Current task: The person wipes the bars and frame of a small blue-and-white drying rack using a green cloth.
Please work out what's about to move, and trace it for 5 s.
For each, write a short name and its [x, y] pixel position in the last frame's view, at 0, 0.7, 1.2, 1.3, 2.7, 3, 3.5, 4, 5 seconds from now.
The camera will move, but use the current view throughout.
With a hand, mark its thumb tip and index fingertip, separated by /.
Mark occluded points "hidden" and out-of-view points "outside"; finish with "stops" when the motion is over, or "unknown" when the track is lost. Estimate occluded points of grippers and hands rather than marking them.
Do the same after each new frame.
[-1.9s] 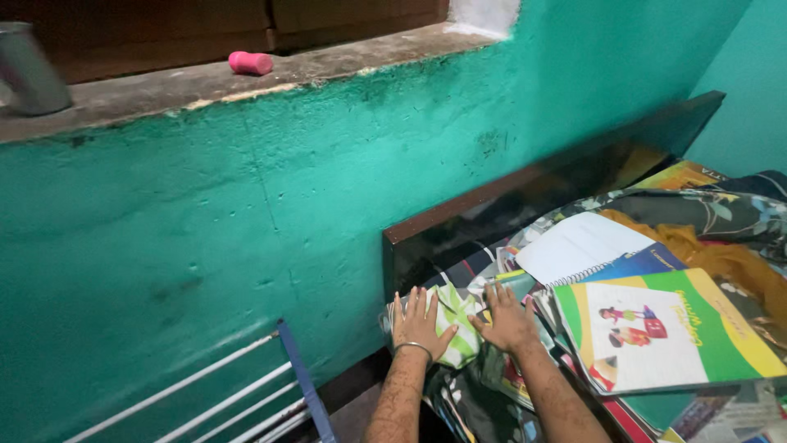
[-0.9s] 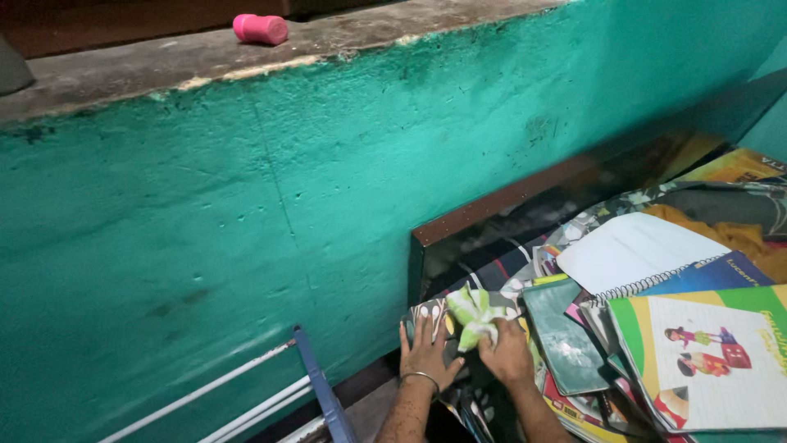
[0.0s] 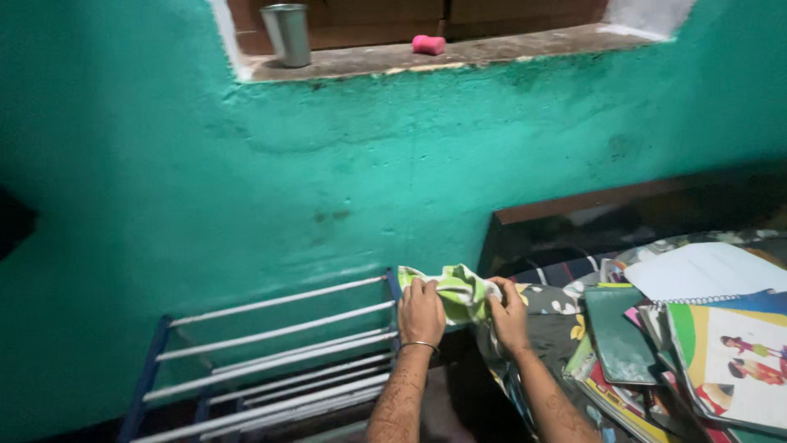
green and white cloth: [457, 293] [356, 322] [352, 324] [340, 335] [326, 350] [326, 355] [367, 340] [394, 332] [387, 287]
left hand: [437, 295]/[435, 281] [336, 308]/[338, 303] [322, 360]/[306, 341] [319, 368]/[303, 348] [313, 391]/[293, 351] [312, 389]/[294, 351] [309, 388]/[294, 354] [343, 361]/[332, 331] [367, 337]/[352, 311]
right hand: [490, 293]/[489, 284] [359, 354]/[363, 298] [370, 344]/[362, 309] [356, 353]/[346, 319] [327, 391]/[298, 359] [338, 372]/[313, 355] [376, 345]/[369, 338] [381, 349]/[395, 310] [389, 300]/[384, 278]

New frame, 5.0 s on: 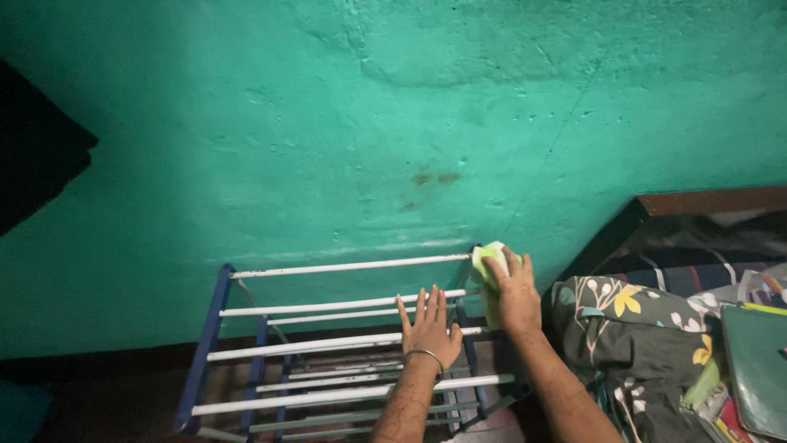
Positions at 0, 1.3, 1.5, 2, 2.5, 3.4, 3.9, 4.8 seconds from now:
green and white cloth: [494, 273] [480, 271] [474, 251] [477, 268] [481, 279] [490, 313] [503, 342] [511, 349]
right hand: [487, 287]/[486, 258] [488, 285]/[474, 272] [477, 269]/[469, 249] [477, 292]/[469, 259] [485, 295]/[473, 268] [490, 332]/[479, 301] [509, 347]/[493, 325] [509, 351]/[495, 312]

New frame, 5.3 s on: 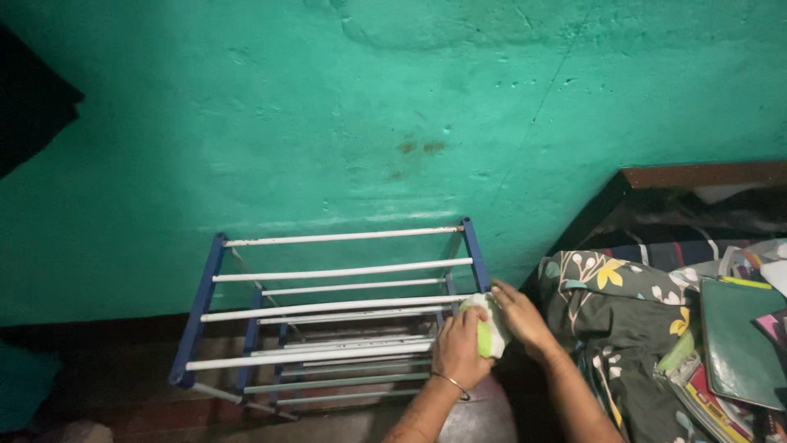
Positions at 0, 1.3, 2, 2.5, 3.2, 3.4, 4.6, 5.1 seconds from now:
green and white cloth: [484, 325] [425, 336] [361, 355] [306, 360] [246, 357] [235, 355] [453, 294] [412, 298]
left hand: [494, 349]/[485, 313] [422, 363]/[435, 335] [357, 367]/[369, 343] [300, 373]/[313, 348] [242, 369]/[255, 346] [239, 369]/[249, 345] [445, 309]/[454, 282] [398, 314]/[409, 287]
right hand: [495, 291]/[488, 284] [434, 337]/[460, 294] [364, 369]/[377, 329] [308, 376]/[324, 333] [233, 384]/[247, 335] [227, 383]/[240, 337] [458, 313]/[465, 279] [412, 316]/[422, 281]

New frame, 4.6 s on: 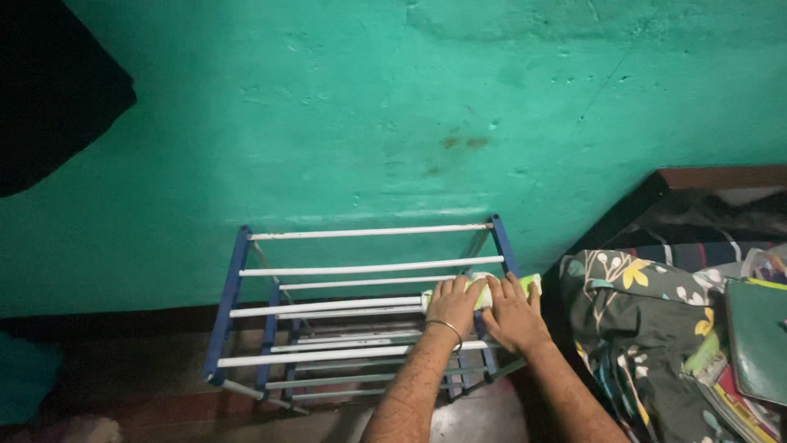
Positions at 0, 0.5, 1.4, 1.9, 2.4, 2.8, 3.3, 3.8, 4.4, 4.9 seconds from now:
green and white cloth: [482, 292] [441, 295] [318, 302] [280, 308] [413, 238] [457, 261] [441, 263] [367, 271] [290, 270] [317, 245]
left hand: [474, 307]/[483, 280] [428, 311]/[440, 284] [301, 311]/[314, 297] [255, 301]/[265, 294] [407, 267]/[390, 239] [483, 288]/[479, 243] [447, 291]/[460, 249] [362, 277]/[384, 256] [273, 277]/[296, 259] [289, 257]/[312, 230]
right hand: [486, 311]/[493, 277] [440, 314]/[450, 278] [321, 328]/[322, 285] [351, 331]/[365, 281] [455, 300]/[490, 255] [476, 297]/[499, 247] [447, 304]/[483, 250] [407, 300]/[446, 253] [356, 300]/[395, 253] [394, 289]/[427, 245]

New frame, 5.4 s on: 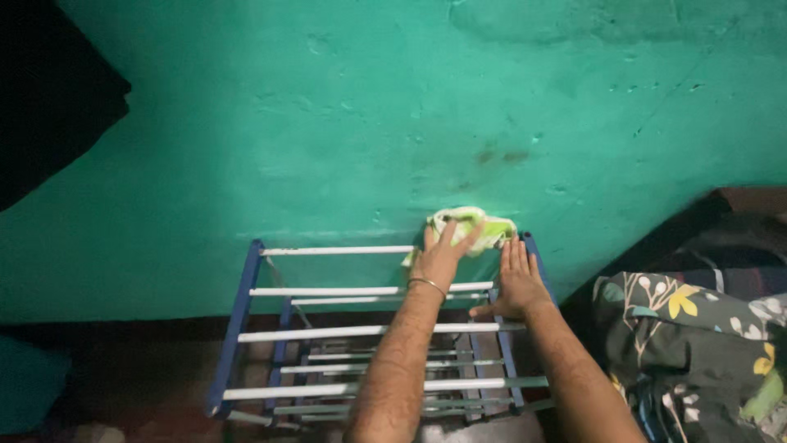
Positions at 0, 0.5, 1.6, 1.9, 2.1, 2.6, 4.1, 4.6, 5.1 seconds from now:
green and white cloth: [462, 233] [452, 248] [270, 255] [258, 274] [248, 291] [248, 337] [324, 359] [425, 399] [386, 389]
left hand: [452, 254]/[479, 230] [441, 257]/[463, 239] [250, 273]/[247, 256] [237, 297]/[234, 283] [230, 314]/[229, 298] [225, 355]/[225, 343] [347, 410]/[324, 371] outside/[405, 406] [376, 404]/[387, 375]
right hand: [473, 317]/[510, 240] [475, 320]/[507, 237] [378, 306]/[412, 247] [344, 304]/[375, 255] [346, 297]/[379, 254] [340, 300]/[368, 259] [394, 381]/[423, 328] outside/[473, 397] [450, 441]/[472, 401]

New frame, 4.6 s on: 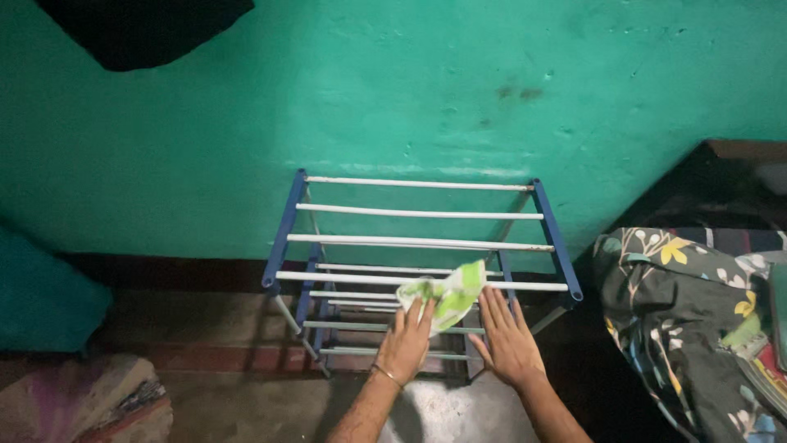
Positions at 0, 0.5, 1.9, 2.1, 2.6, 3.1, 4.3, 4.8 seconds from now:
green and white cloth: [444, 297] [406, 302] [464, 297] [449, 298] [351, 297] [378, 265] [388, 269] [342, 256]
left hand: [424, 339]/[427, 300] [397, 314]/[408, 290] [468, 307]/[482, 300] [443, 307]/[460, 298] [339, 304]/[359, 294] [375, 272]/[377, 259] [383, 277]/[383, 270] [350, 261]/[348, 251]
right hand: [470, 336]/[484, 294] [460, 346]/[479, 318] [473, 345]/[498, 301] [469, 344]/[499, 297] [459, 325]/[495, 298] [464, 320]/[494, 295] [447, 307]/[472, 277] [443, 303]/[468, 274]

